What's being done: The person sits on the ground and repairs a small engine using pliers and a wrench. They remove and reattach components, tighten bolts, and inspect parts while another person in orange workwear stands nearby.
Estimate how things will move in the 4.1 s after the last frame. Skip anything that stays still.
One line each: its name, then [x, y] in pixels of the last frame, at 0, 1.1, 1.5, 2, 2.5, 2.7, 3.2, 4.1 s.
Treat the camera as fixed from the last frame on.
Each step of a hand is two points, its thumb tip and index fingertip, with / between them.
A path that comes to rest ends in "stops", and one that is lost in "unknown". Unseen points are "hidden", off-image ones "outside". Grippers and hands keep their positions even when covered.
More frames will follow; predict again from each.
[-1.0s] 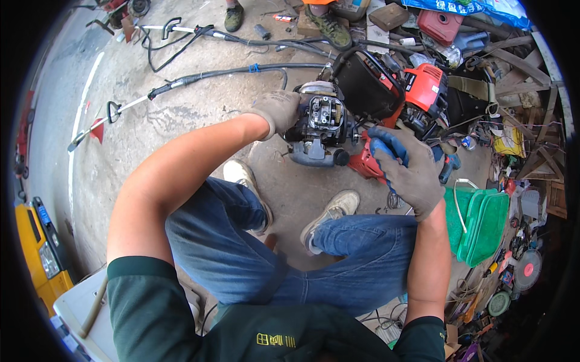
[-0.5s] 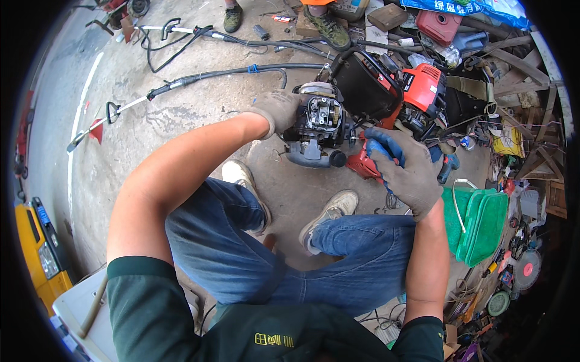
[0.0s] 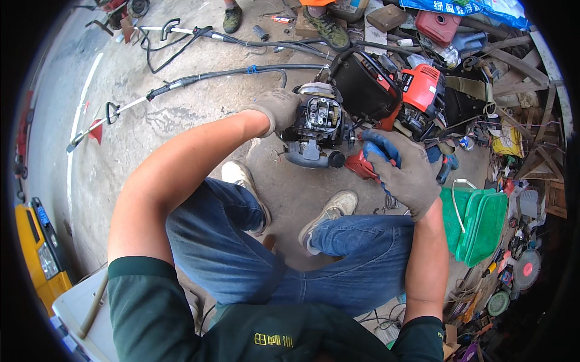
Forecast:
grey and blue work glove: [275, 110] [359, 122] [404, 152] [409, 120] [319, 66] [270, 51] [291, 64] [409, 230]
grey and blue work glove: [403, 169] [422, 121] [446, 125] [460, 139] [307, 112] [329, 107] [317, 61] [397, 235]
left hand: [296, 114]/[297, 107] [403, 75]/[432, 89] [433, 142]/[437, 123] [414, 140]/[421, 139] [291, 50]/[308, 53] [273, 37]/[298, 45] [285, 52]/[300, 49] [228, 228]/[229, 196]
right hand: [370, 156]/[372, 136] [426, 76]/[401, 79] [432, 92]/[439, 83] [469, 110]/[463, 111] [340, 71]/[322, 69] [359, 63]/[324, 58] [359, 139]/[362, 114] [406, 264]/[413, 257]

